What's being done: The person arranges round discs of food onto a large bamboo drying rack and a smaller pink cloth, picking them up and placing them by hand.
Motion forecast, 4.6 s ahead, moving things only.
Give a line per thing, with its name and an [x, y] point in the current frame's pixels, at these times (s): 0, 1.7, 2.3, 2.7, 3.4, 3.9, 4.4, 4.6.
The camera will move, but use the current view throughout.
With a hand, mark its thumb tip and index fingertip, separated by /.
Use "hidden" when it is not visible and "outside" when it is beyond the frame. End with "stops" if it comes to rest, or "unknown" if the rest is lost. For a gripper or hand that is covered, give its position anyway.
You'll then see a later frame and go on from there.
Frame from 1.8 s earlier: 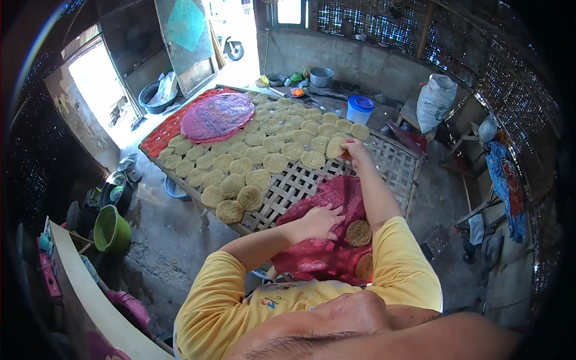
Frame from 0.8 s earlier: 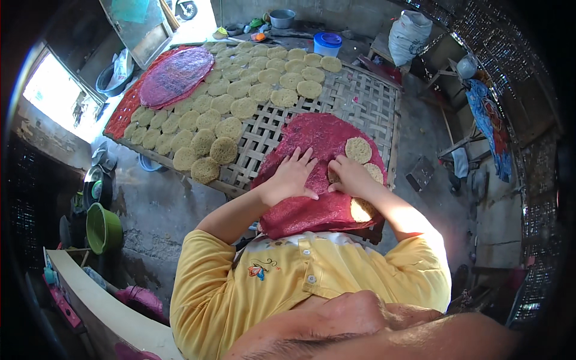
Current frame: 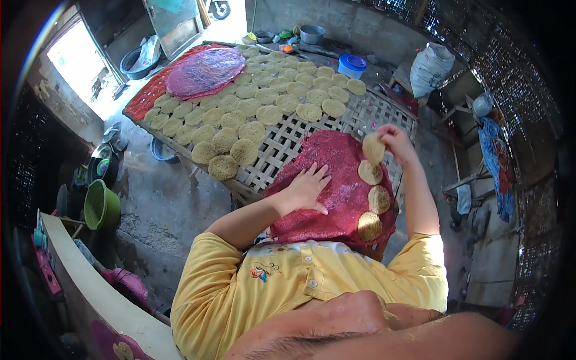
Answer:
round tan food disc: [373, 148] [359, 100] stops
round tan food disc: [370, 172] [370, 172] [368, 166] [392, 145] [354, 114] stops
round tan food disc: [379, 199] [379, 199] [379, 199] [379, 199] [379, 199] [379, 199] [376, 187] [393, 175]
left hand: [323, 213]/[328, 176] [323, 213]/[328, 176] [319, 203]/[327, 167] [312, 198]/[325, 165] [312, 200]/[325, 167] [311, 192]/[316, 164] [348, 203]/[369, 167] [345, 206]/[366, 167]
right hand: [380, 141]/[376, 136] [368, 102]/[369, 101] [363, 174]/[368, 165] [398, 135]/[396, 133] [362, 108]/[364, 108] [374, 153]/[377, 148] [367, 188]/[369, 180] [393, 164]/[392, 162]

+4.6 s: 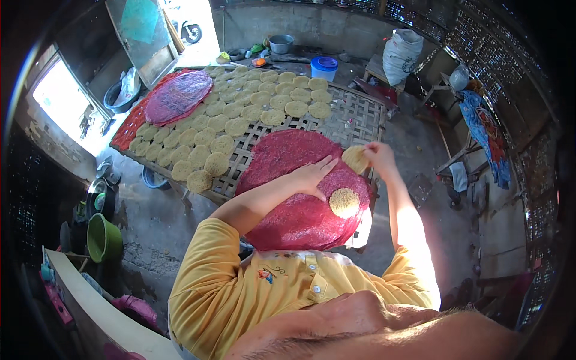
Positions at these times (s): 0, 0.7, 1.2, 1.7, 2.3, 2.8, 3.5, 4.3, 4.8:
dark red round mesh cloth: [300, 189] [270, 202] [267, 203] [270, 204] [271, 202] [251, 212] [155, 163] [179, 94] [179, 106]
round tan food disc: [355, 159] [293, 122] stops
round tan food disc: [345, 202] [345, 202] [317, 208] [317, 213] [330, 143] [313, 123] stops
left hand: [322, 201]/[335, 159] [293, 211]/[290, 178] [316, 210]/[315, 192] [314, 213]/[315, 201] [310, 240]/[321, 210] [252, 220]/[257, 212] [111, 127]/[115, 113] [152, 91]/[155, 87] [144, 106]/[139, 102]
right hand: [363, 151]/[362, 149] [300, 116]/[300, 117] [328, 200]/[325, 188] [327, 215]/[325, 206] [334, 135]/[333, 135] [315, 127]/[315, 122] [215, 130]/[202, 122] [342, 180]/[335, 169] [362, 244]/[361, 227]

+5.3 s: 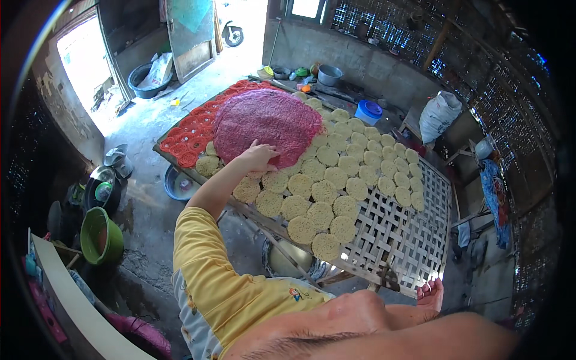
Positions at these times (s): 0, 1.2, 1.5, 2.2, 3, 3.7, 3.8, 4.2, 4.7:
dark red round mesh cloth: [266, 126] [269, 117] [268, 118] [292, 92] [478, 291] outside outside outside outside
shiny pale pink mesh cloth stack: hidden hidden hidden hidden [477, 327] outside outside outside hidden
left hand: [275, 171]/[277, 153] [275, 149]/[274, 141] [275, 148]/[279, 136] [279, 80]/[279, 79] [520, 284]/[527, 284] [481, 330]/[495, 326] [479, 330]/[493, 324] [487, 274]/[498, 265] [455, 246]/[462, 223]
right hand: [442, 290]/[437, 278] [436, 302]/[432, 290] [434, 307]/[431, 295] [431, 311]/[429, 299] [482, 309]/[501, 322] outside outside outside outside

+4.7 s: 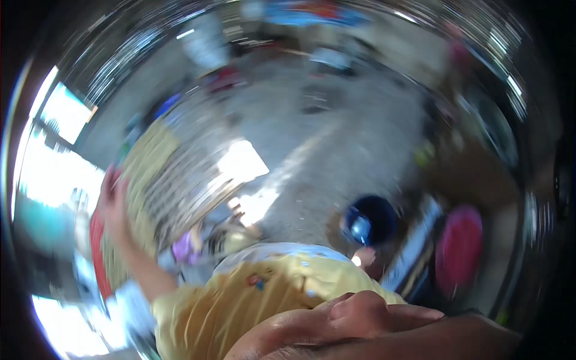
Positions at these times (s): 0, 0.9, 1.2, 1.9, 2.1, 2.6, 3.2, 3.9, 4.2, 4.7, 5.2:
pink round mesh cloth: outside outside outside outside outside outside outside [147, 344] [120, 253] [132, 230] [128, 232]
round tan food disc: hidden outside outside outside outside outside outside [149, 335] [131, 246] [141, 225] [138, 224]
round tan food disc: hidden outside outside outside outside outside outside [128, 317] [120, 226] [138, 207] [137, 205]
round tan food disc: hidden outside outside outside outside outside outside [162, 357] [132, 269] [137, 248] [134, 247]
round tan food disc: hidden outside outside outside outside outside outside [137, 342] [116, 248] [127, 226] [124, 227]
round tan food disc: hidden outside outside outside outside outside outside [118, 324] [108, 226] [126, 207] [126, 208]
left hand: [119, 182]/[111, 168] [126, 333]/[122, 334] outside outside outside outside outside outside [114, 291]/[106, 287] [125, 238]/[124, 239] [139, 227]/[137, 227]
right hand: [366, 246]/[368, 247] [141, 204]/[140, 194] [141, 312]/[136, 317] outside outside outside outside [122, 302]/[113, 303] [118, 215]/[109, 212] [140, 197]/[137, 194] [141, 222]/[141, 215]

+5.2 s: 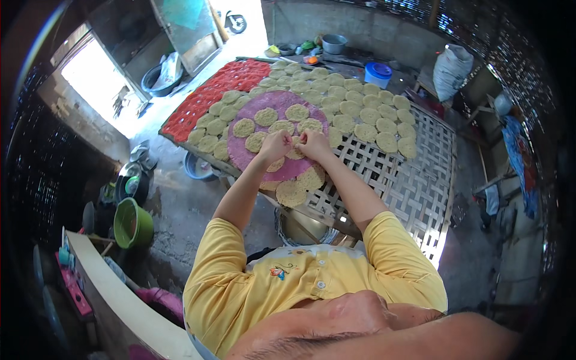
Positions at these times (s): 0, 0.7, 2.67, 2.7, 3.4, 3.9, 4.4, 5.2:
round tan food disc: [295, 147] [355, 129] [349, 145] stops
round tan food disc: [310, 127] [310, 127] [376, 137] [380, 138] [371, 153] [375, 155] stops
round tan food disc: [274, 162] [274, 162] [274, 162] [274, 162] [274, 162] [264, 165] [342, 147] [397, 164]
left hand: [290, 147]/[287, 143] [347, 126]/[356, 114] [366, 137]/[372, 114] [368, 139]/[375, 118] [315, 125]/[322, 114] [266, 163]/[265, 154] [338, 149]/[342, 138] [384, 163]/[394, 154]
right hand: [297, 145]/[303, 141] [363, 133]/[361, 128] [382, 139]/[383, 136] [386, 141]/[385, 138] [374, 158]/[372, 153] [278, 159]/[281, 153] [358, 153]/[357, 146] [405, 178]/[403, 172]

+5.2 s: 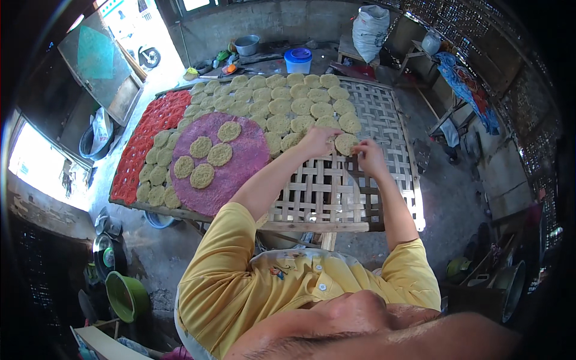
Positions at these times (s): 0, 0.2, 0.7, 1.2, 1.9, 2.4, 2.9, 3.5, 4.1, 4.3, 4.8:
round tan food disc: [220, 154] [220, 154] [220, 154] [220, 154] [231, 159] [293, 150] [292, 165] stops
round tan food disc: [229, 131] [229, 131] [229, 131] [229, 131] [229, 131] [229, 131] [229, 131] [234, 129] [276, 129] [319, 146] [319, 164]
left hand: [333, 147]/[340, 134] [326, 139]/[330, 128] [309, 135]/[309, 126] [214, 145]/[212, 140] [229, 153]/[226, 141] [285, 160]/[294, 141] [281, 175]/[291, 155] [228, 134]/[222, 132] [275, 131]/[269, 119] [252, 133]/[249, 121] [211, 155]/[204, 138]
right hand: [360, 153]/[355, 148] [359, 145]/[362, 142] [353, 137]/[359, 132] [301, 136]/[301, 130] [243, 155]/[243, 147] [307, 160]/[304, 155] [305, 180]/[300, 173] [237, 136]/[235, 130] [282, 118]/[280, 119] [316, 141]/[315, 138] [326, 164]/[328, 153]

